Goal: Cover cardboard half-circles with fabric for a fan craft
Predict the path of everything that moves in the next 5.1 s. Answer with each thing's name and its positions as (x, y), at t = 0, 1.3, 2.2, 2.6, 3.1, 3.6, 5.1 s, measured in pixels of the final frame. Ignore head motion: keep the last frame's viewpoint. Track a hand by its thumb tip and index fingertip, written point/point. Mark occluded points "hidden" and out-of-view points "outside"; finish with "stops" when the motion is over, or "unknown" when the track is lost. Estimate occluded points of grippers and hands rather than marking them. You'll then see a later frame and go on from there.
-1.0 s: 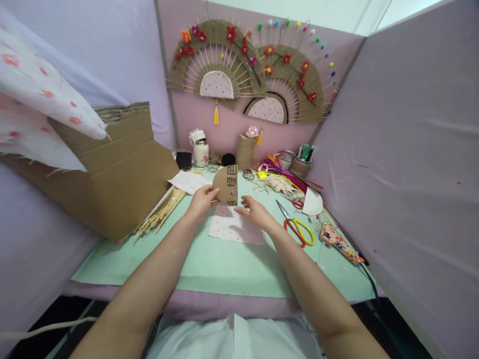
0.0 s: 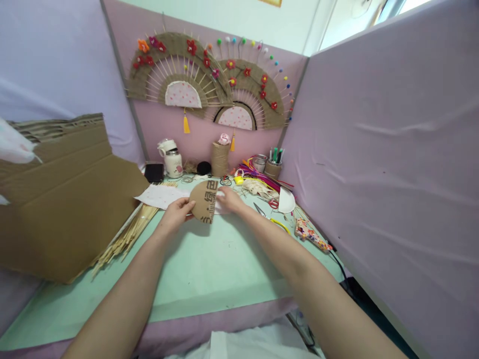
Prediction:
cardboard half-circle with printed characters: (204, 200) (208, 224) stops
left hand: (200, 201)/(197, 203) (199, 212)/(200, 208) unknown
right hand: (219, 195)/(218, 188) (230, 287)/(219, 272) (239, 184)/(235, 184) (221, 184)/(225, 179) (223, 185)/(226, 181) (222, 183)/(225, 178) (230, 237)/(228, 238)

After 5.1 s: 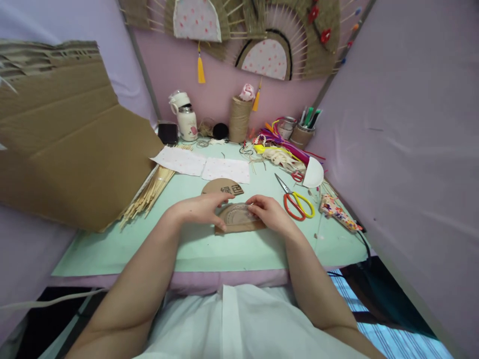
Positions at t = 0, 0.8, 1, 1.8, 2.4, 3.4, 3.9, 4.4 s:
plain cardboard half-circle: (239, 217) (241, 217) (242, 217) (241, 218) (241, 218) (246, 200) stops
clear plastic protractor: (240, 216) (241, 221) (240, 220) (242, 221) (241, 220) (246, 204) stops
left hand: (226, 229)/(234, 199) (225, 231)/(229, 202) (224, 236)/(231, 204) (226, 234)/(233, 204) (234, 219)/(232, 201) (237, 208)/(241, 197) stops
right hand: (249, 207)/(246, 207) (250, 233)/(250, 204) (252, 231)/(252, 201) (254, 225)/(249, 211) (258, 217)/(254, 207) (255, 208)/(256, 206) stops

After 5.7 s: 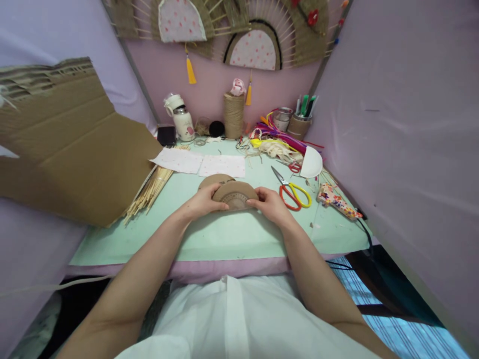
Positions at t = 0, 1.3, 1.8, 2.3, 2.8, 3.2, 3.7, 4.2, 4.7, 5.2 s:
plain cardboard half-circle: (236, 195) (235, 194) (236, 197) (234, 205) (239, 204) (240, 205) (241, 204) (238, 205) (239, 206) (237, 211)
clear plastic protractor: (236, 201) (235, 200) (236, 203) (236, 210) (240, 210) (241, 210) (241, 208) (239, 210) (239, 211) (238, 216)
left hand: (230, 207)/(230, 193) (229, 207)/(229, 193) (231, 210)/(231, 196) (232, 207)/(227, 201) (231, 207)/(229, 201) (229, 209)/(228, 205) stops
right hand: (248, 202)/(249, 199) (255, 187)/(253, 198) (245, 204)/(248, 198) (246, 209)/(249, 199) (250, 209)/(253, 204) (251, 209)/(252, 206) (251, 208)/(253, 207) (247, 209)/(246, 206) (248, 209)/(247, 209) (248, 213)/(249, 203)

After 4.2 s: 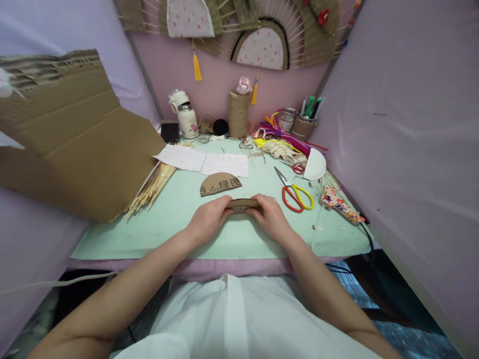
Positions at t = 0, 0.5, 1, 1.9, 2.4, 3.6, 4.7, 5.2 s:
left hand: (230, 209)/(230, 208) (231, 211)/(231, 208) (233, 213)/(230, 207) (230, 211)/(231, 196) (231, 211)/(238, 208) (237, 215)/(240, 217) (239, 227)/(242, 216) (239, 225)/(243, 216)
right hand: (250, 209)/(249, 205) (251, 209)/(250, 208) (251, 213)/(252, 203) (248, 211)/(247, 199) (252, 209)/(246, 204) (249, 217)/(242, 212) (247, 218)/(241, 211) (265, 199)/(260, 190)

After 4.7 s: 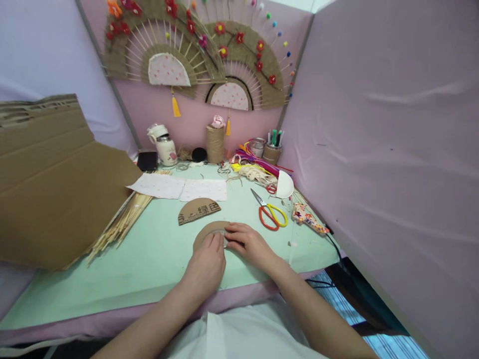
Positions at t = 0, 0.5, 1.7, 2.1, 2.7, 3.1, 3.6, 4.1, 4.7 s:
red and white pen: hidden hidden hidden hidden (237, 209) (233, 190) (239, 227) (240, 262) (241, 262)
right hand: (227, 244)/(221, 238) (242, 222)/(237, 214) (255, 144)/(256, 140) unknown

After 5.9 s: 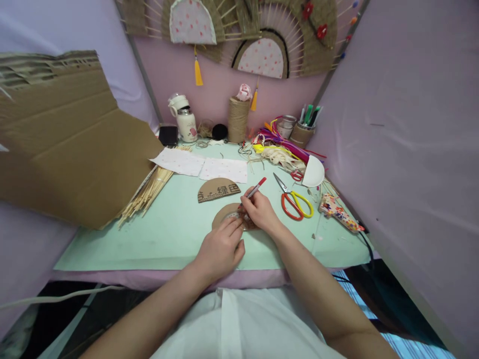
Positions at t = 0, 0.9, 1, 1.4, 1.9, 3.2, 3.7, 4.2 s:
red and white pen: (253, 192) (252, 195) (253, 193) (253, 194) (260, 221) (260, 239) stops
left hand: (240, 239)/(246, 227) (241, 239)/(247, 228) (241, 239)/(246, 228) (241, 240)/(246, 227) (241, 240)/(247, 228) (228, 236)/(236, 216) (227, 236)/(240, 220) (228, 236)/(242, 223)
right hand: (242, 198)/(244, 200) (241, 198)/(243, 202) (241, 198)/(244, 201) (241, 197)/(244, 201) (256, 214)/(246, 209) (261, 230)/(251, 223) stops

